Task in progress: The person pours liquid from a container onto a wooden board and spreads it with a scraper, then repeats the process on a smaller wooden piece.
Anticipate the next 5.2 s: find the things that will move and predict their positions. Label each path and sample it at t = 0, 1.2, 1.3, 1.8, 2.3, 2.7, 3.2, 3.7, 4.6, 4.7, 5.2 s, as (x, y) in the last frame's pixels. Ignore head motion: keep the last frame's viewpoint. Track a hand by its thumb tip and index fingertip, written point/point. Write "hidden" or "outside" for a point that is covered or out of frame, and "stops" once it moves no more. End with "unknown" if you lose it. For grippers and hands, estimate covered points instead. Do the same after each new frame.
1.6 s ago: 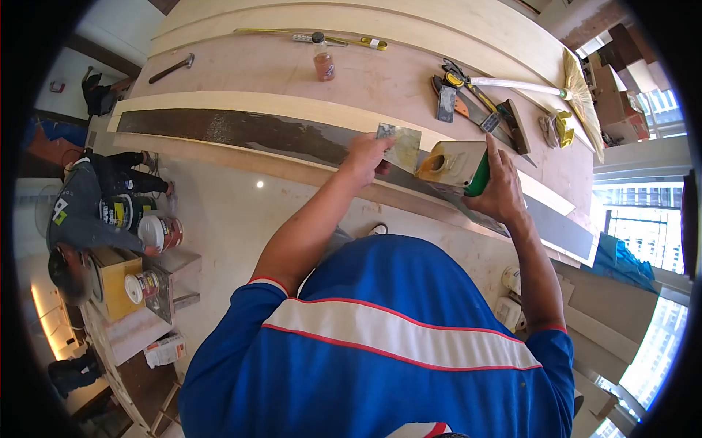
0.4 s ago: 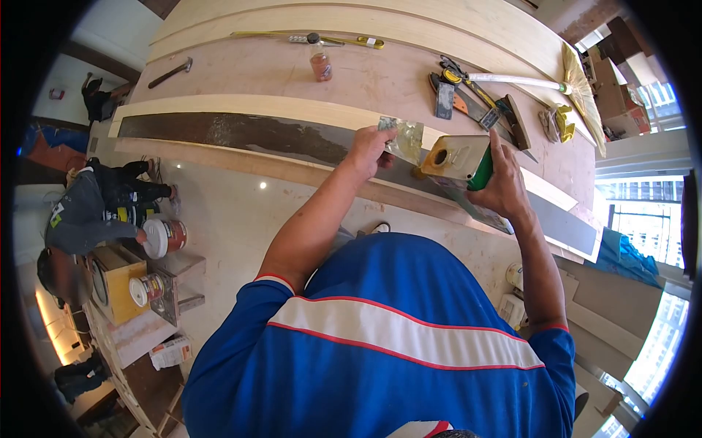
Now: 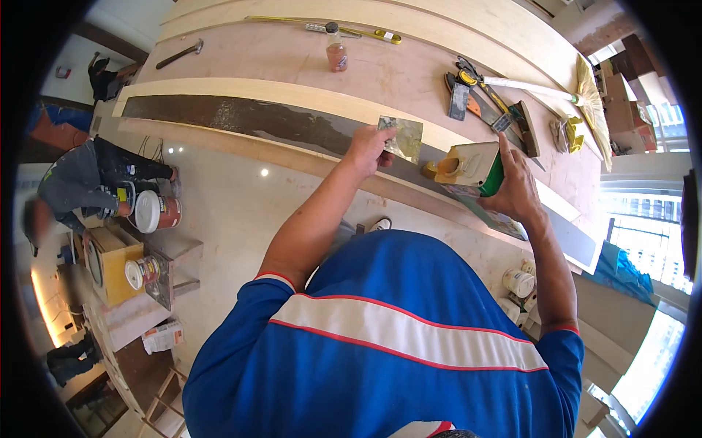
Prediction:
green and yellow metal can: (472, 172) (529, 191) (531, 196) (537, 207) (527, 205) stops
flat metal scraper: (401, 138) (414, 155) (421, 157) (365, 141) (297, 120) (329, 138) (303, 127) (288, 117) (274, 111) (256, 113) (222, 103)
left hand: (395, 130)/(395, 134) (411, 155)/(404, 157) (419, 158)/(411, 160) (360, 136)/(355, 135) (288, 114)/(282, 116) (326, 153)/(326, 151) (299, 139)/(304, 127) (283, 128)/(288, 118) (268, 106)/(267, 108) (247, 109)/(246, 110) (222, 107)/(222, 107)
right hand: (488, 197)/(504, 134) (534, 212)/(580, 194) (535, 222)/(580, 206) (543, 233)/(593, 206) (538, 218)/(569, 187) (539, 209)/(568, 185) (562, 201)/(569, 190) (566, 200)/(570, 193) stops

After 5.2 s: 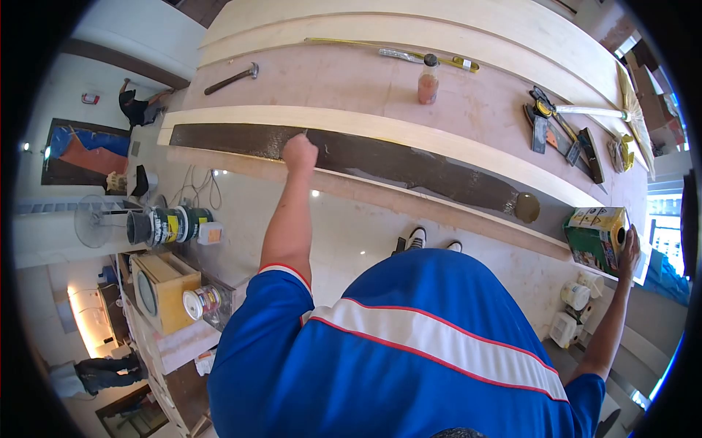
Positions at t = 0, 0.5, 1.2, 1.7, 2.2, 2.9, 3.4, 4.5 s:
flat metal scraper: (306, 137) (389, 171) (345, 147) (349, 148) (333, 142) (450, 172) (440, 171) (452, 159)
left hand: (307, 142)/(307, 142) (378, 181)/(383, 173) (340, 157)/(343, 156) (341, 160)/(345, 159) (325, 154)/(328, 150) (442, 186)/(442, 182) (435, 179)/(439, 173) (440, 154)/(443, 157)

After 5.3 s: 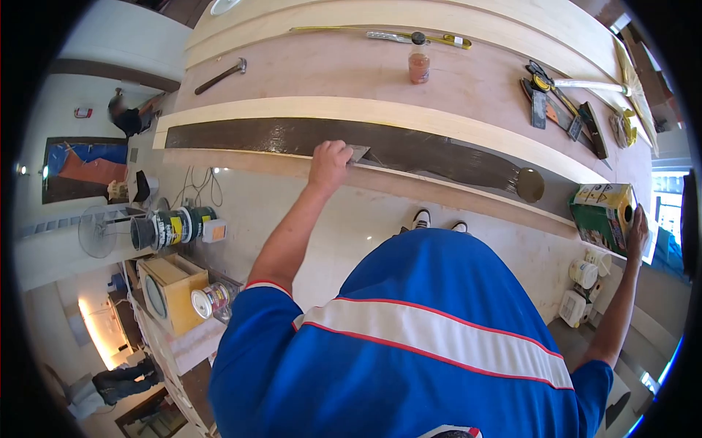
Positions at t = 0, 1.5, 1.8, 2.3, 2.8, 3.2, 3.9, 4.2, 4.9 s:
flat metal scraper: (356, 153) (283, 137) (318, 143) (390, 159) (423, 177) (437, 168) (371, 170) (408, 173) (324, 141)
left hand: (345, 161)/(352, 155) (282, 147)/(281, 147) (412, 178)/(411, 178) (383, 169)/(386, 164) (418, 189)/(425, 181) (425, 172)/(430, 168) (367, 180)/(371, 170) (402, 185)/(407, 179) (313, 149)/(315, 146)

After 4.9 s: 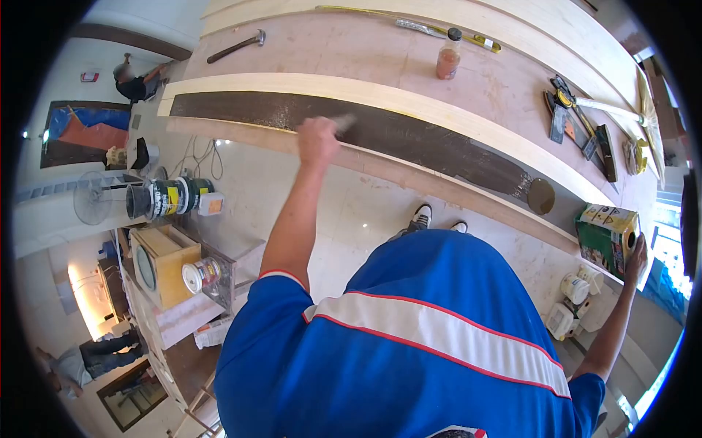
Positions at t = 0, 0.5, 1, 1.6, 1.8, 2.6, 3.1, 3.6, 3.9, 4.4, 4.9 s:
green and yellow metal can: (608, 238) (607, 237) (605, 238) (614, 238) (617, 242) (635, 245) stops
flat metal scraper: (342, 124) (386, 115) (423, 136) (468, 165) (512, 181) (537, 205) (490, 168) (502, 186) (506, 210) (520, 210) (490, 171)
left hand: (330, 130)/(332, 128) (384, 129)/(382, 127) (431, 138)/(430, 137) (466, 181)/(464, 180) (505, 190)/(506, 189) (529, 212)/(534, 210) (482, 173)/(484, 173) (493, 196)/(496, 191) (501, 219)/(507, 213) (510, 217)/(519, 211) (479, 179)/(481, 178)
right hand: (641, 238)/(642, 233) (642, 236)/(643, 232) (641, 239)/(642, 234) (617, 255)/(646, 225) (622, 259)/(652, 226) (642, 248)/(666, 237) stops

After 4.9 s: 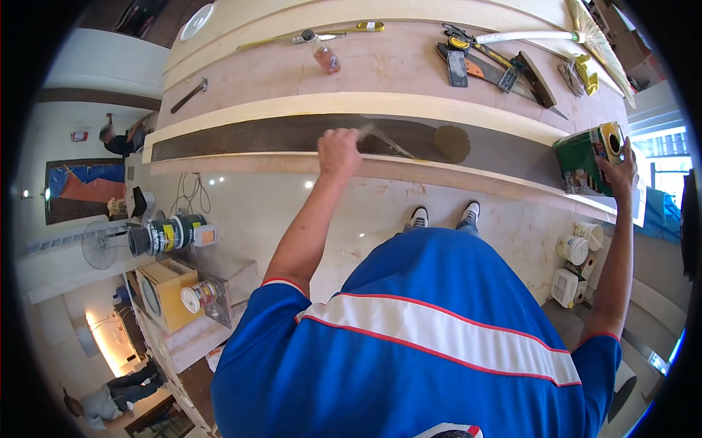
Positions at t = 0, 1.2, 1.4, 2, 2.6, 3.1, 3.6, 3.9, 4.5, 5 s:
flat metal scraper: (362, 132) (407, 158) (398, 149) (371, 151) (411, 156) (423, 156) (416, 136) (373, 117) (406, 110) (355, 116)
left hand: (353, 144)/(356, 142) (394, 165)/(396, 163) (385, 160)/(386, 159) (360, 157)/(366, 152) (403, 161)/(401, 162) (413, 155)/(410, 154) (409, 143)/(406, 138) (370, 115)/(359, 112) (404, 120)/(402, 119) (349, 114)/(342, 115)

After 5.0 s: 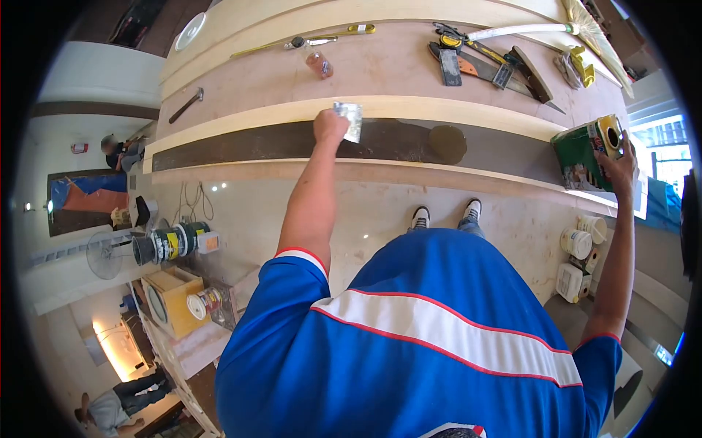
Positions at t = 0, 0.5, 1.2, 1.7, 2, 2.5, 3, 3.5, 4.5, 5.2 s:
green and yellow metal can: (587, 154) (587, 154) (586, 156) (587, 155) (587, 155) (587, 157) (590, 156) (645, 183) (639, 185) (639, 184)
flat metal scraper: (349, 120) (320, 124) (356, 108) (361, 113) (390, 115) (306, 125) (434, 118) (547, 137) (452, 130) (439, 131)
left hand: (343, 119)/(337, 120) (320, 131)/(319, 133) (358, 120)/(357, 122) (365, 125)/(362, 127) (385, 125)/(384, 127) (313, 135)/(312, 138) (434, 128)/(432, 133) (545, 146)/(541, 145) (449, 144)/(447, 144) (429, 139)/(435, 132)
right hand: (603, 154)/(624, 130) (602, 154)/(623, 129) (602, 153)/(624, 130) (602, 154)/(623, 130) (604, 154)/(625, 132) (601, 152)/(621, 130) (604, 157)/(625, 125) (654, 187)/(672, 162) (648, 185)/(664, 165) (648, 184)/(663, 166)

